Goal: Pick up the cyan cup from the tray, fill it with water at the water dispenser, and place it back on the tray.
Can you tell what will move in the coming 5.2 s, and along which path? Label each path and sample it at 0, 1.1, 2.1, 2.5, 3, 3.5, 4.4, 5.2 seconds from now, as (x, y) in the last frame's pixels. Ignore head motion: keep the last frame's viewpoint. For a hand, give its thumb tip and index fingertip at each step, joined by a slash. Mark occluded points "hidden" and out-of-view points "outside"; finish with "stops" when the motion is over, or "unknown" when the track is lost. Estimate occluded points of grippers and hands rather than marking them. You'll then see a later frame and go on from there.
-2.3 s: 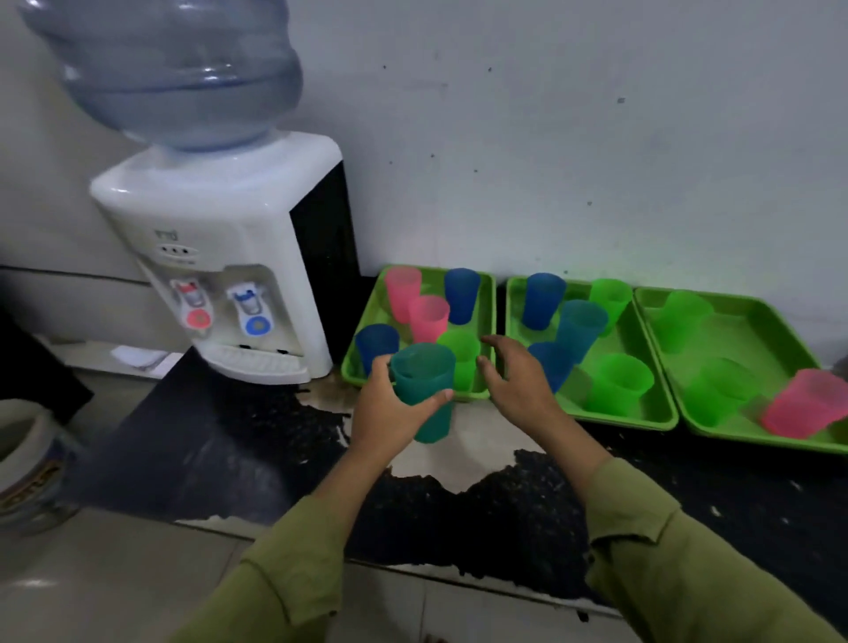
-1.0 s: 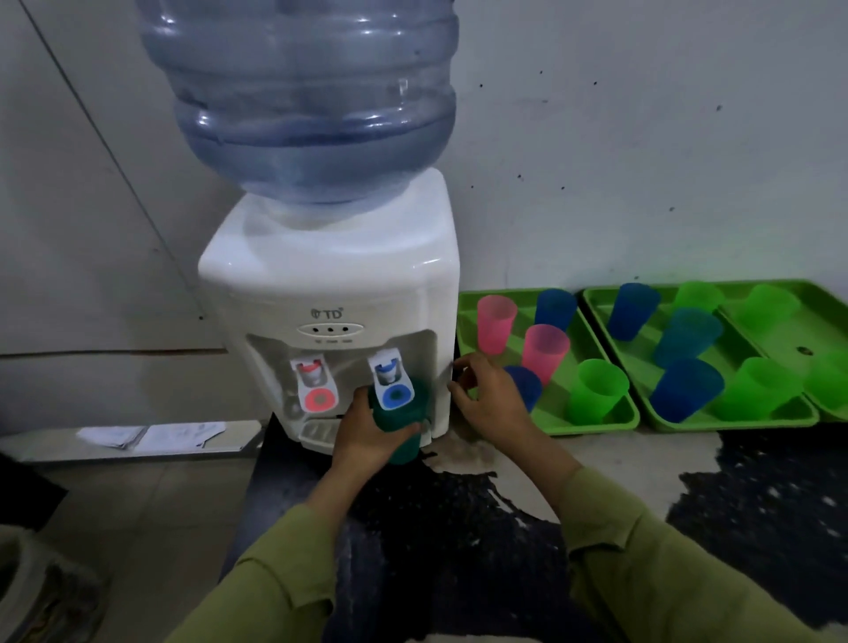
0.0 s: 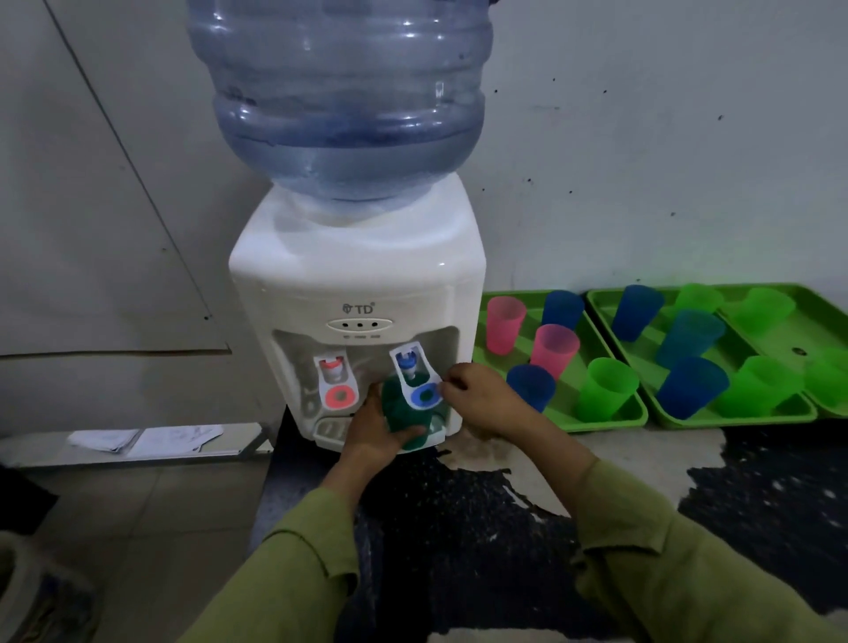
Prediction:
cyan plastic cup: (407, 412) (410, 410) (409, 410) (405, 415) (408, 416) (420, 451) (674, 344) (841, 282)
left hand: (426, 432)/(396, 387) (427, 428)/(390, 384) (425, 428)/(390, 385) (424, 428)/(393, 387) (428, 429)/(395, 389) (444, 461)/(398, 433) (705, 361)/(660, 317) outside/(837, 254)
right hand: (441, 384)/(455, 400) (453, 333)/(473, 309) (427, 363)/(447, 383) (420, 391)/(439, 403) (445, 384)/(450, 377) (539, 415)/(544, 388) (764, 373)/(770, 329) (847, 302)/outside

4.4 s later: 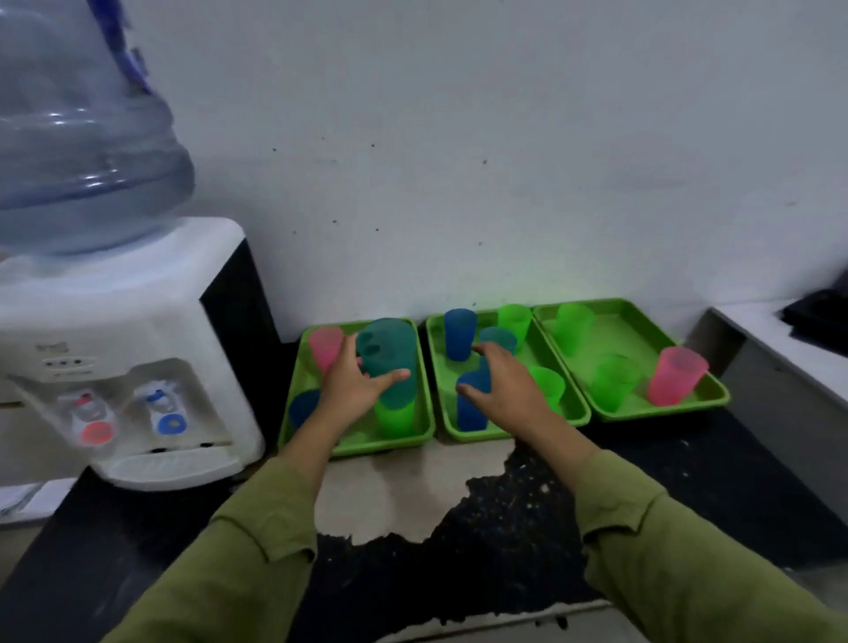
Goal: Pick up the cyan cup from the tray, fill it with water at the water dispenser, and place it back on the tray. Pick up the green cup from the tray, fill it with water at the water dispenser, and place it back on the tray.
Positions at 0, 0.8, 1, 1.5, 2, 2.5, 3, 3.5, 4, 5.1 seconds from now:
cyan plastic cup: (390, 361) (578, 298) (610, 298) (632, 317) (626, 324) stops
green plastic cup: (571, 327) (571, 327) (571, 327) (571, 327) (571, 327) (574, 321) (586, 305) (531, 307) (433, 377) (147, 488)
left hand: (407, 374)/(376, 338) (595, 303)/(574, 273) (606, 309)/(580, 284) (588, 357)/(564, 351) (583, 354)/(550, 335) (593, 328)/(555, 306) (606, 308)/(570, 288) (552, 303)/(515, 283) (453, 373)/(415, 348) (159, 485)/(133, 457)
right hand: (457, 381)/(474, 342) (580, 314)/(587, 277) (616, 313)/(622, 279) (637, 327)/(641, 303) (631, 337)/(633, 314) (642, 337)/(648, 308) (646, 316)/(653, 285) (577, 321)/(581, 297) (489, 392)/(496, 377) (204, 444)/(223, 420)

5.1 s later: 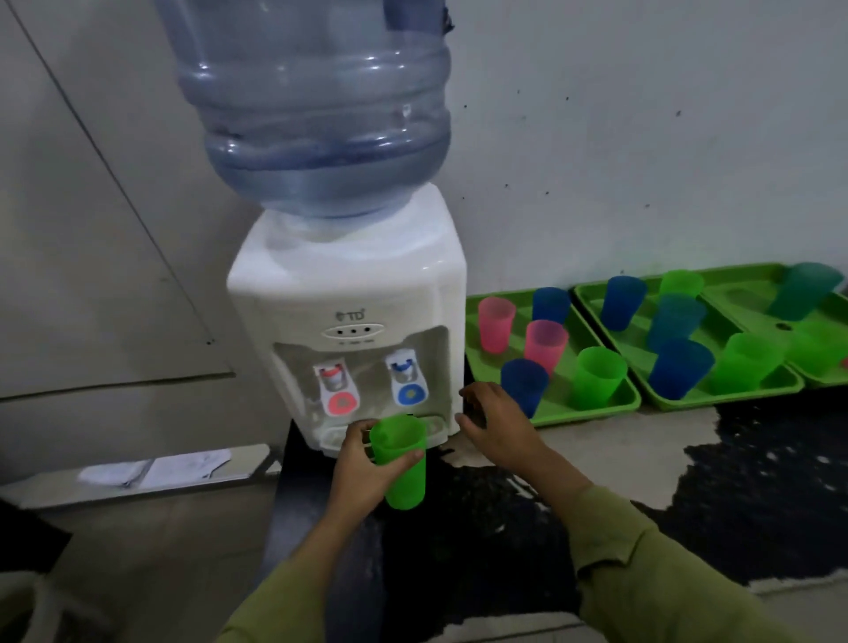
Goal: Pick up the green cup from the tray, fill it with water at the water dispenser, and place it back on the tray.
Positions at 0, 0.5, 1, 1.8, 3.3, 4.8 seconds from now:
green plastic cup: (400, 459) (350, 441) (347, 421) stops
red tap lever: (339, 390) (339, 390) (339, 390) (339, 395) (317, 381) (330, 396)
left hand: (420, 455)/(384, 428) (366, 437)/(335, 410) (363, 432)/(337, 397) (326, 411)/(326, 415) (294, 386)/(304, 397) (318, 407)/(309, 425)
right hand: (457, 414)/(461, 390) (412, 422)/(420, 400) (380, 451)/(392, 411) (328, 435)/(358, 398) stops

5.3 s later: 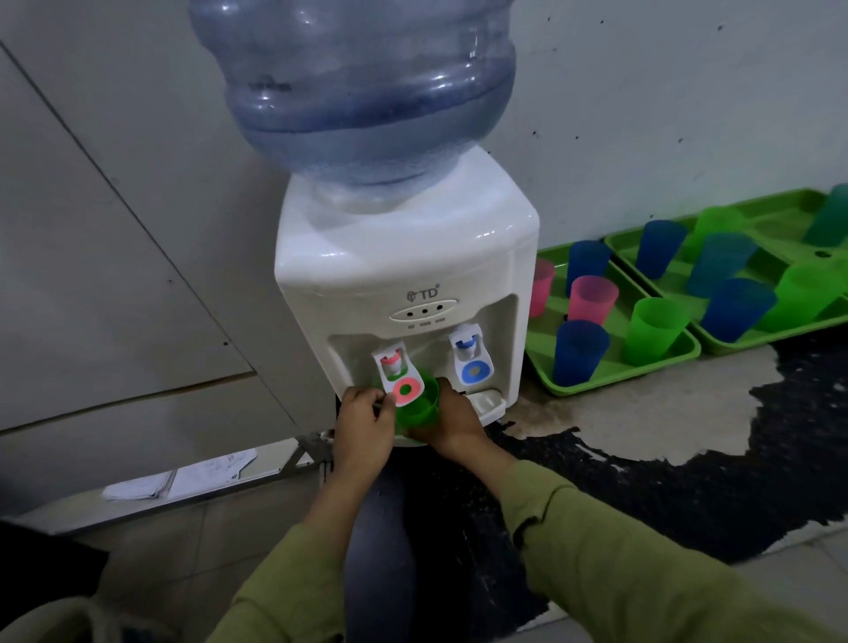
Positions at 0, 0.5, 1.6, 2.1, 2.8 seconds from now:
green plastic cup: (417, 403) (442, 423) outside outside (835, 187)
left hand: (388, 395)/(389, 413) (399, 419)/(399, 419) (801, 361)/(796, 359) (822, 228)/(813, 227) (810, 230)/(784, 219)
right hand: (399, 420)/(423, 392) (430, 449)/(453, 412) outside outside (832, 203)/(840, 177)

